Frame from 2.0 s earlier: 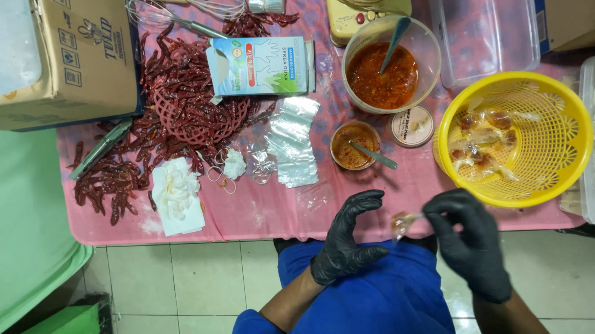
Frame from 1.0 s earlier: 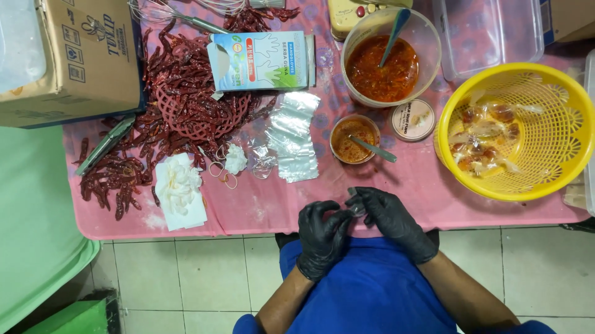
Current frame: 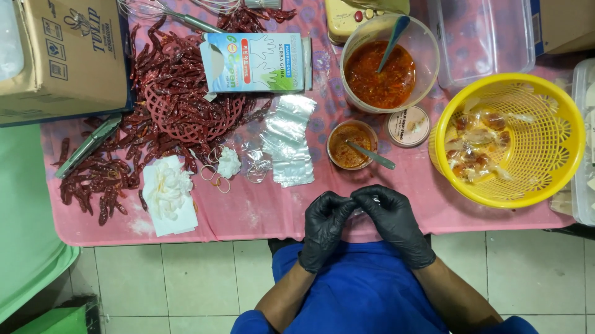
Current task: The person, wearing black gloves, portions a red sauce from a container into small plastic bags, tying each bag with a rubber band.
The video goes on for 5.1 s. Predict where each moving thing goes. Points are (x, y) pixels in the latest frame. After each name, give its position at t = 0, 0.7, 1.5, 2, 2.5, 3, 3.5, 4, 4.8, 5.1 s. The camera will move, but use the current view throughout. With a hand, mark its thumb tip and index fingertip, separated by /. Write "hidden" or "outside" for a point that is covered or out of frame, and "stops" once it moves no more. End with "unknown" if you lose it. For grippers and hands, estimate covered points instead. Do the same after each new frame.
small clear plastic bag: (358, 213) (350, 201) (353, 206) (351, 204) (354, 208) (344, 201) (346, 186) (341, 194) (344, 197) (348, 205)
left hand: (356, 202)/(351, 202) (335, 186)/(343, 196) (350, 190)/(349, 191) (344, 190)/(346, 190) (345, 192)/(348, 194) (344, 196)/(342, 196) (346, 195)/(341, 197) (349, 205)/(334, 195) (340, 195)/(334, 192) (349, 220)/(340, 189)
right hand: (358, 196)/(355, 191) (360, 185)/(356, 188) (354, 189)/(349, 187) (349, 193)/(352, 195) (360, 191)/(356, 200) (348, 197)/(352, 195) (345, 198)/(347, 197) (351, 200)/(350, 198) (348, 199)/(344, 197) (364, 200)/(358, 196)

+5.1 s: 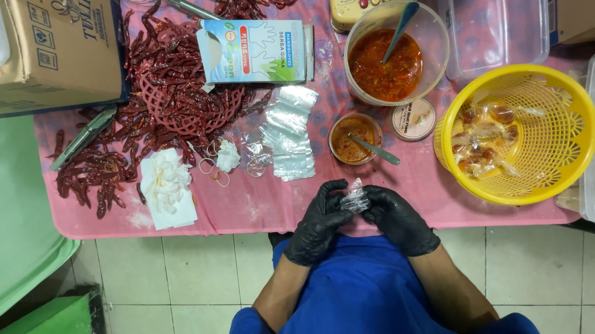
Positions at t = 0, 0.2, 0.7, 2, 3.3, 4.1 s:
left hand: (354, 214)/(344, 182) (347, 200)/(332, 179) (347, 201)/(342, 193) (345, 195)/(340, 194) (367, 208)/(359, 197) (354, 193)/(349, 183)
right hand: (369, 193)/(363, 189) (362, 197)/(357, 203) (359, 201)/(360, 181) (351, 206)/(366, 200) (351, 217)/(359, 207) (373, 167)/(394, 143)

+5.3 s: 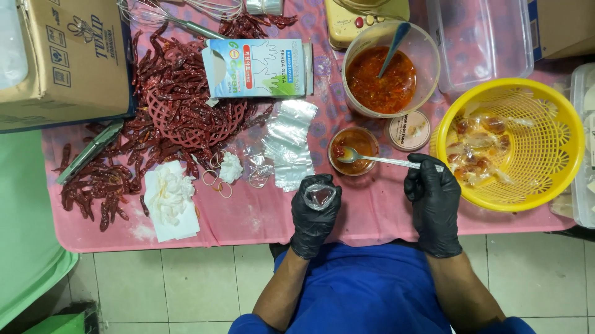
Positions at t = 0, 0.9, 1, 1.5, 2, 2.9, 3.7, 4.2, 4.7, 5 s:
small clear plastic bag: (320, 196) (333, 186) (333, 187) (330, 186) (328, 191) (323, 183) (324, 184) (320, 188) (344, 203) (345, 203)
metal spoon: (387, 161) (389, 183) (386, 183) (377, 208) (370, 154) (392, 161) (370, 202) (373, 160) stops
left hand: (340, 185)/(329, 177) (339, 175)/(329, 168) (342, 180)/(332, 171) (341, 180)/(334, 174) (344, 180)/(335, 175) (340, 171)/(329, 165) (338, 178)/(330, 169) (342, 179)/(334, 173) (364, 199)/(359, 196) (357, 202)/(351, 193)
right hand: (426, 161)/(415, 155) (434, 173)/(415, 175) (428, 173)/(407, 180) (413, 234)/(399, 223) (386, 154)/(379, 151) (434, 160)/(423, 154) (402, 227)/(392, 215) (387, 165)/(386, 154) (353, 199)/(351, 182) (356, 192)/(356, 188)

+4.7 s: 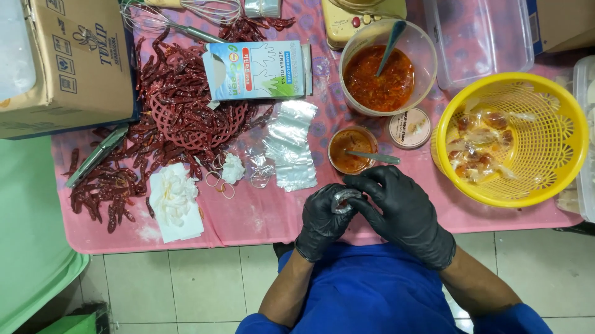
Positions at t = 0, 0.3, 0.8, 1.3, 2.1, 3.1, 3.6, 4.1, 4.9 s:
small clear plastic bag: (344, 200) (344, 200) (351, 196) (356, 196) (351, 195) (359, 211) (368, 204) (365, 195) (357, 208)
left hand: (364, 196)/(359, 194) (356, 198)/(351, 191) (353, 193)/(351, 201) (353, 198)/(351, 202) (350, 199)/(353, 203) (371, 215)/(352, 188) (367, 205)/(363, 200) (365, 200)/(362, 197) (358, 213)/(360, 213)
right hand: (352, 196)/(350, 179) (355, 189)/(355, 185) (346, 209)/(349, 168) (350, 202)/(349, 171) (362, 206)/(364, 167) (358, 204)/(356, 203) (367, 197)/(365, 196) (363, 188)/(363, 189) (368, 217)/(373, 205)

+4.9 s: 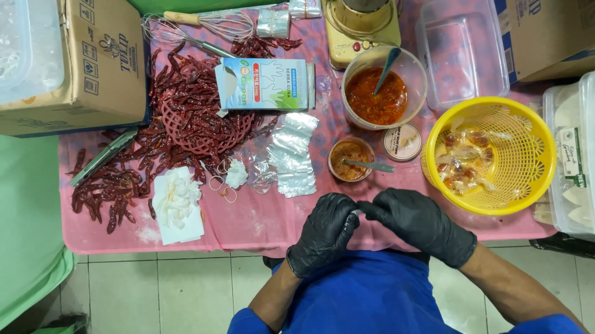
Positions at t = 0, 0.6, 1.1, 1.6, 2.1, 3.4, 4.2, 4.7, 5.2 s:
small clear plastic bag: (357, 212) (354, 198) (363, 213) (365, 214) (374, 219) (362, 204) (365, 214) stops
left hand: (358, 217)/(360, 218) (358, 205)/(351, 203) (367, 211)/(353, 216) (367, 212)/(365, 210) (364, 215)/(366, 213) (366, 200)/(366, 199) (367, 210)/(364, 207) stops
right hand: (367, 221)/(371, 211) (351, 202)/(350, 197) (366, 216)/(372, 214) (380, 211)/(370, 203) (376, 193)/(370, 190) (367, 204)/(371, 206) (365, 205)/(363, 196) (365, 209)/(366, 207) (368, 206)/(368, 204)

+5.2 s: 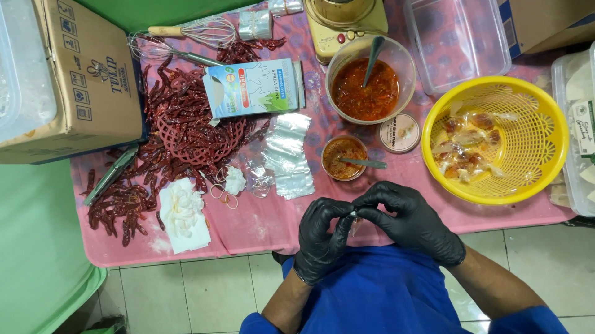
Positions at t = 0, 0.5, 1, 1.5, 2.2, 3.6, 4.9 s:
small clear plastic bag: (354, 219) (348, 216) (344, 218) (365, 218) (371, 223) (479, 148) (479, 148)
left hand: (352, 213)/(353, 208) (355, 213)/(349, 204) (355, 212)/(350, 205) (367, 209)/(370, 213) (376, 218)/(378, 211) (290, 172)/(288, 170) (345, 226)/(320, 193)
right hand: (356, 208)/(355, 206) (355, 203)/(355, 207) (359, 203)/(358, 208) (376, 203)/(374, 210) (384, 205)/(381, 208) (351, 222)/(344, 208) (358, 211)/(353, 209)

